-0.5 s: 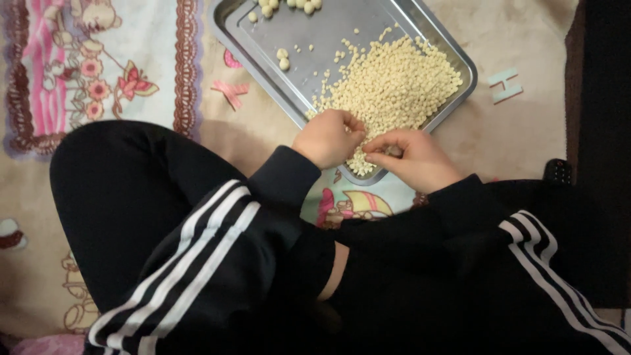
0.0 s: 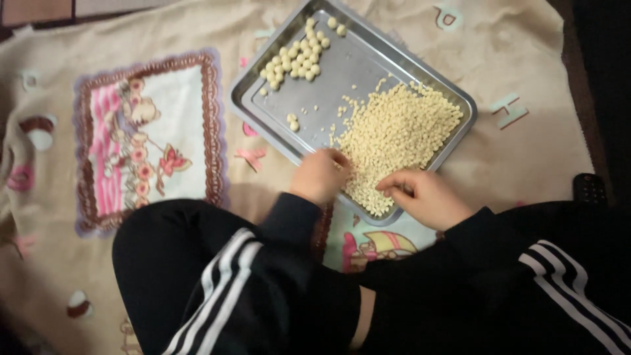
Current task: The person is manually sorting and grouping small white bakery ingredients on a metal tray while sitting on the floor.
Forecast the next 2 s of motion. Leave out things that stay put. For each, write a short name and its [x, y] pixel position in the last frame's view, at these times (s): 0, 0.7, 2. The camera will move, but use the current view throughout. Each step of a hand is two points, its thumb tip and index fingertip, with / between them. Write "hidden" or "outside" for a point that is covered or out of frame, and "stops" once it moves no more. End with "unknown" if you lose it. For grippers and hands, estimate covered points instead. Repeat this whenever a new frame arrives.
small clump of pale dough balls: [293, 122] [323, 131] hidden
left hand: [348, 172]/[344, 168] [333, 138]/[328, 134] [370, 195]/[367, 204]

